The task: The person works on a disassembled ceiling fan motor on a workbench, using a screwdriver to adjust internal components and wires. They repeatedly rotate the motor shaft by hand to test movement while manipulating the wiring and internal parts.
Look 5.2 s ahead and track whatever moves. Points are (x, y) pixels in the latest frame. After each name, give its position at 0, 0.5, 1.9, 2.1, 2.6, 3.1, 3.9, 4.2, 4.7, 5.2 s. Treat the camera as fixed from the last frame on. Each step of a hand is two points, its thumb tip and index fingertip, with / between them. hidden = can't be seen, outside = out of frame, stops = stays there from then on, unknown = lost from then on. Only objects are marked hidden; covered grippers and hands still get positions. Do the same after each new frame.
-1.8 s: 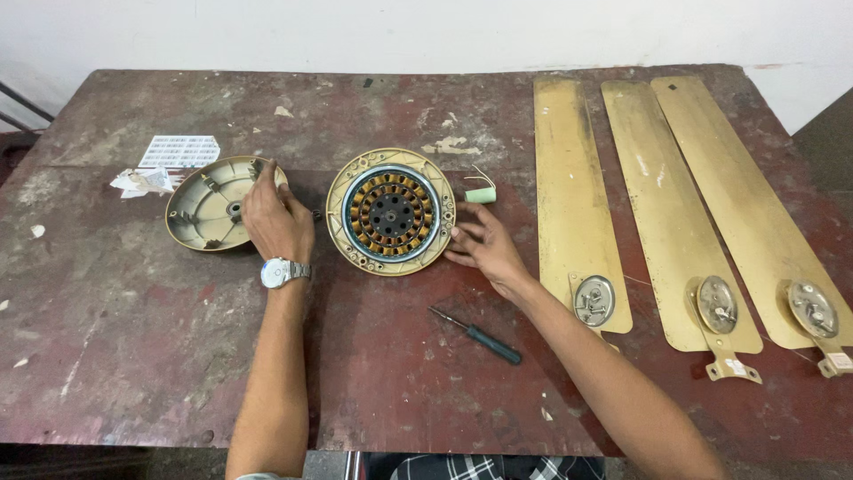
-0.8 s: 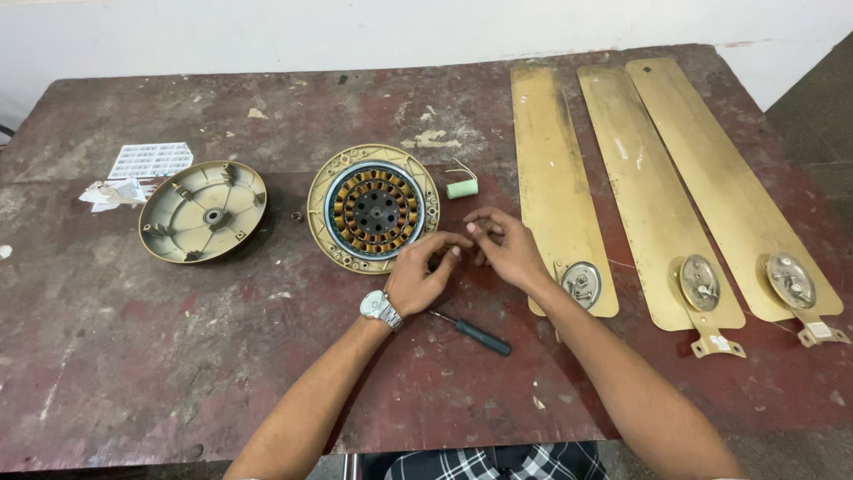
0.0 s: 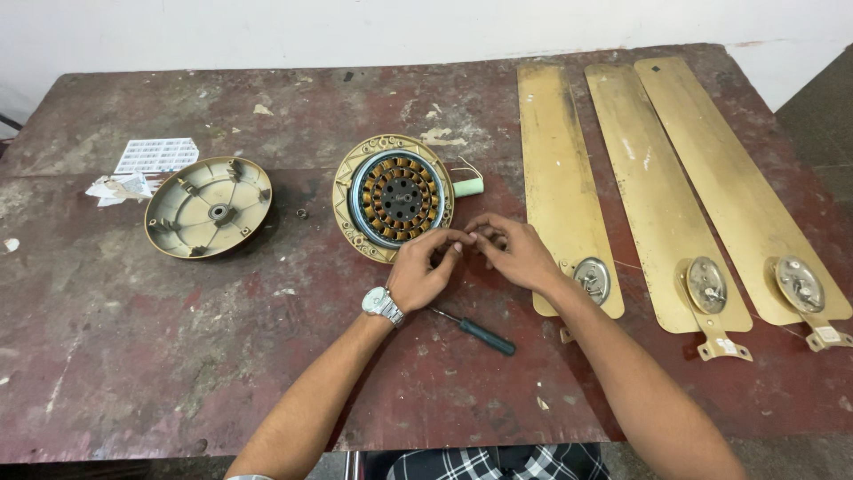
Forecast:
gold fan motor with blue ring and copper coils: (393, 199) (393, 199) (396, 194) (389, 196) (361, 197) (365, 201) (365, 201) (377, 203) (369, 203) (377, 206)
screwdriver with dark green handle: (476, 332) (476, 332) (476, 332) (480, 329) (463, 242) (444, 233) (432, 221) (432, 221) (433, 220) (440, 222)
left hand: (456, 249)/(467, 238) (458, 250)/(466, 240) (363, 199)/(367, 201) (368, 202)/(371, 208) (356, 216)/(333, 186) (360, 215)/(340, 187) (343, 209)/(339, 181) (365, 209)/(361, 185) (356, 204)/(353, 182) (352, 201)/(349, 184)
right hand: (478, 238)/(470, 229) (476, 251)/(466, 231) (443, 313)/(456, 279) (446, 323)/(460, 307) (456, 244)/(456, 227) (448, 245)/(441, 216) (435, 231)/(425, 202) (437, 228)/(434, 205) (438, 226)/(432, 202) (444, 233)/(448, 212)

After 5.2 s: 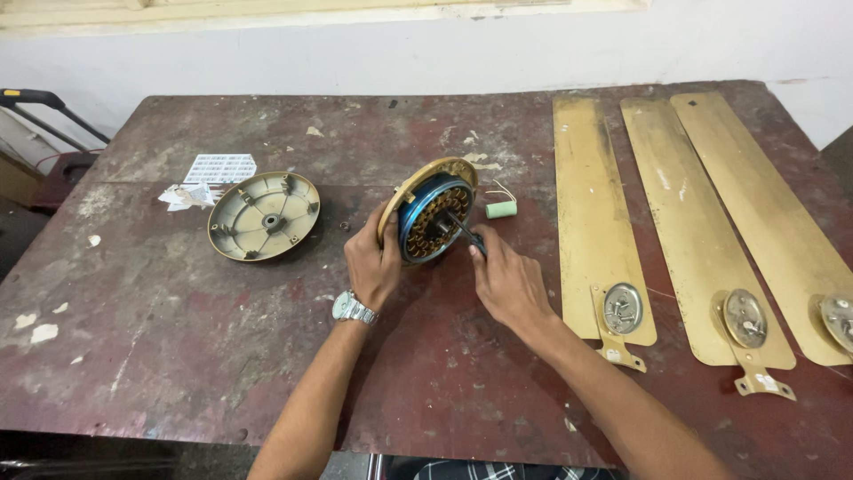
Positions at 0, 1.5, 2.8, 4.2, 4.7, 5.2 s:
gold fan motor with blue ring and copper coils: (429, 212) (438, 232) (441, 232) (462, 239) (439, 240) (429, 228)
screwdriver with dark green handle: (472, 237) (481, 243) (482, 244) (498, 246) (485, 244) (471, 259)
left hand: (392, 213)/(389, 198) (395, 211)/(410, 219) (397, 213)/(424, 214) (422, 214)/(432, 227) (395, 213)/(434, 228) (397, 210)/(433, 214)
right hand: (475, 248)/(480, 228) (431, 290)/(481, 192) (436, 292)/(486, 196) (445, 294)/(494, 213) (430, 297)/(483, 210) (424, 303)/(459, 220)

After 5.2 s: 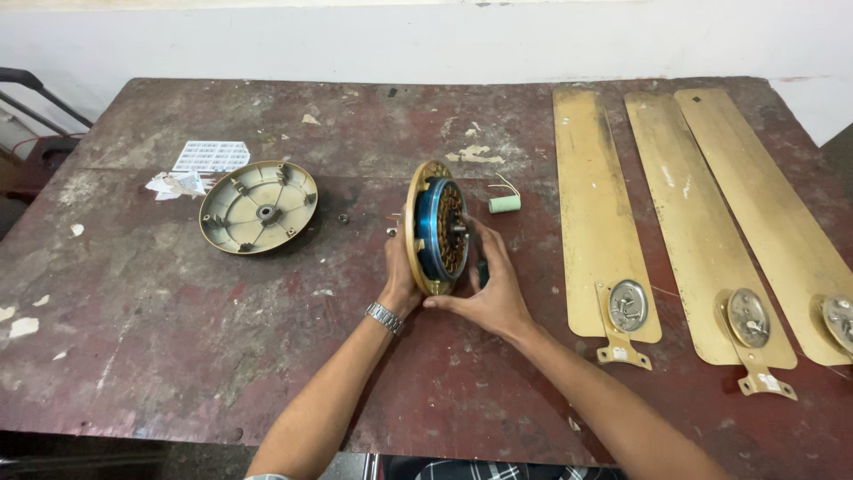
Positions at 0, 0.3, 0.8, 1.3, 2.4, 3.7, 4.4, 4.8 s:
gold fan motor with blue ring and copper coils: (436, 228) (458, 226) (453, 230) (457, 234) (456, 236) (474, 239) (465, 237) (465, 243)
screwdriver with dark green handle: (480, 261) (488, 264) (489, 251) (492, 246) (495, 249) (502, 264) (499, 257) (497, 253)
left hand: (404, 209)/(440, 213) (425, 213)/(440, 226) (426, 209)/(436, 234) (428, 209)/(435, 248) (410, 228)/(407, 231) (419, 215)/(424, 224) (415, 217)/(419, 207) (415, 215)/(420, 222)
right hand: (432, 306)/(468, 220) (449, 302)/(489, 205) (452, 291)/(490, 205) (454, 290)/(478, 211) (453, 294)/(482, 212) (468, 296)/(483, 225) (446, 291)/(482, 211) (447, 294)/(488, 212)

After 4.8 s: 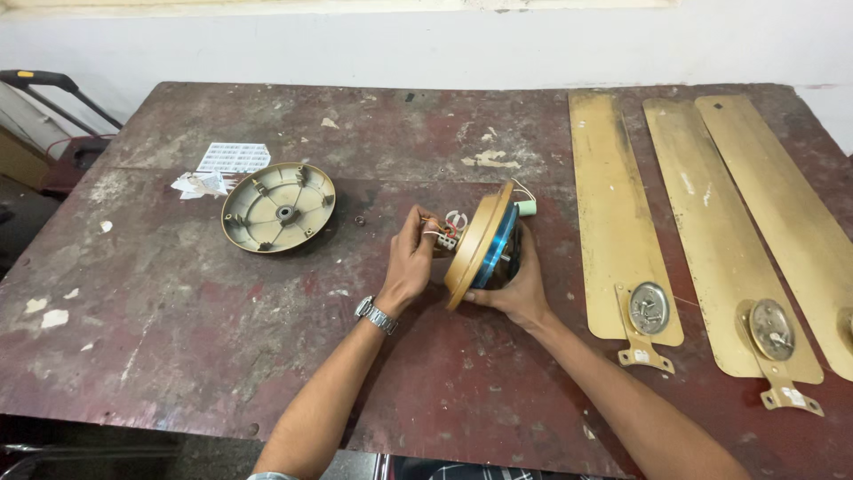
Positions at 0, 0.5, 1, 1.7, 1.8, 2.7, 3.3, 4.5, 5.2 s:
gold fan motor with blue ring and copper coils: (482, 245) (476, 242) (459, 245) (456, 250) (455, 251) (450, 260) (471, 234) (480, 246) (475, 248)
screwdriver with dark green handle: (514, 256) (510, 249) (512, 239) (508, 245) (507, 246) (520, 233) (547, 228) (515, 264) (524, 280)
left hand: (433, 217)/(437, 224) (434, 225)/(446, 204) (417, 212)/(451, 211) (425, 207)/(446, 210) (426, 211)/(444, 217) (421, 224)/(445, 224) (405, 217)/(430, 196) (440, 239)/(438, 221) (434, 238)/(432, 222)
right hand: (464, 297)/(506, 215) (463, 293)/(502, 213) (486, 260)/(500, 212) (474, 276)/(487, 222) (480, 269)/(489, 222) (509, 226)/(495, 234) (534, 219)/(519, 228) (539, 289)/(539, 270) (537, 300)/(539, 283)

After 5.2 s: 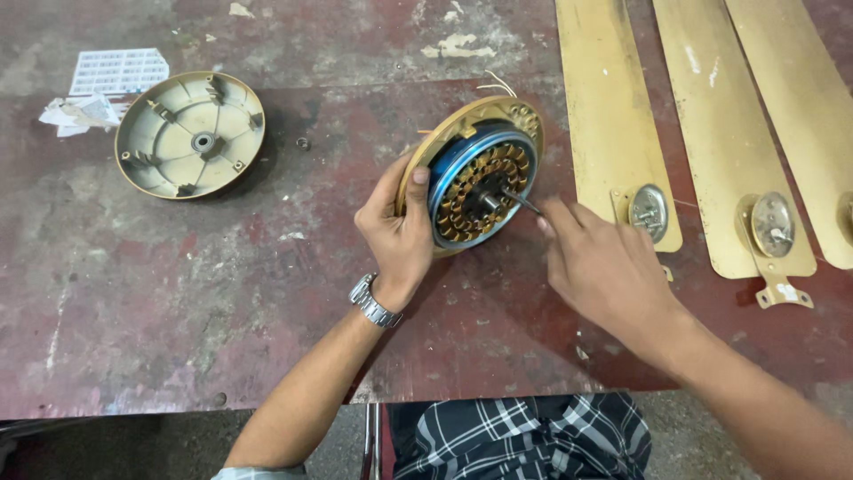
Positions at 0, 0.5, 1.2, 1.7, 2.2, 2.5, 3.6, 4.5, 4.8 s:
gold fan motor with blue ring and copper coils: (473, 176) (466, 169) (490, 192) (476, 170) (458, 159) (459, 155) (465, 164) (474, 169) (471, 171)
screwdriver with dark green handle: (533, 209) (578, 260) stops
left hand: (422, 169)/(417, 146) (428, 179)/(418, 153) (521, 254)/(517, 227) (438, 161)/(429, 144) (434, 187)/(412, 119) (433, 177)/(406, 121) (446, 181)/(415, 131) (432, 161)/(427, 148) (434, 164)/(428, 150)
right hand: (550, 232)/(552, 211) (516, 199)/(555, 132) (561, 156)/(530, 147) (509, 183)/(522, 126) (496, 174)/(512, 118) (496, 169)/(512, 117) (509, 188)/(517, 121) (529, 226)/(530, 184) (527, 211)/(515, 169)

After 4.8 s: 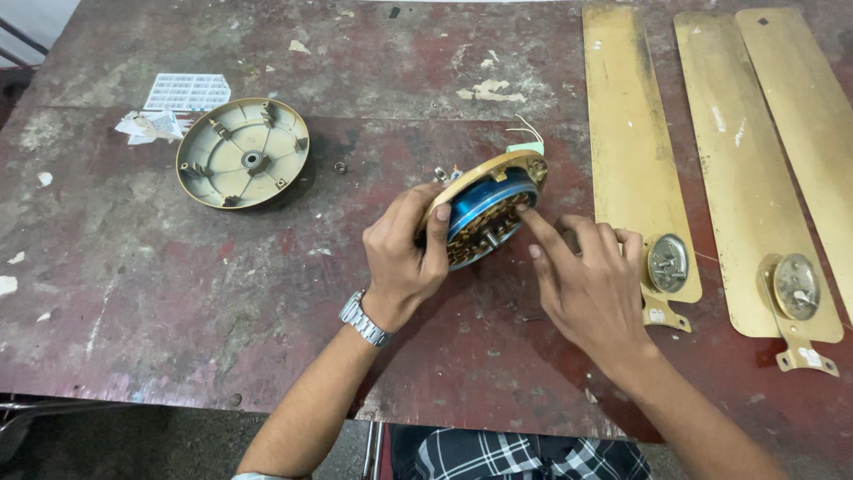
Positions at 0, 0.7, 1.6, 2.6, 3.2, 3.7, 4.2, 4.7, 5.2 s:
gold fan motor with blue ring and copper coils: (482, 209) (481, 204) (482, 205) (482, 203) (477, 206) (474, 200) (470, 201) (463, 205) (469, 224)
left hand: (447, 201)/(443, 186) (446, 198)/(442, 188) (443, 202)/(440, 187) (452, 209)/(449, 191) (441, 206)/(436, 192) (444, 202)/(436, 184) (443, 200)/(437, 183) (414, 188)/(407, 170) (413, 170)/(424, 177)
right hand: (535, 250)/(527, 209) (549, 239)/(535, 197) (507, 287)/(467, 260) (498, 232)/(494, 234) (488, 236)/(485, 242) (491, 225)/(488, 261) (484, 236)/(493, 238) (505, 215)/(505, 213) (518, 207)/(514, 210)

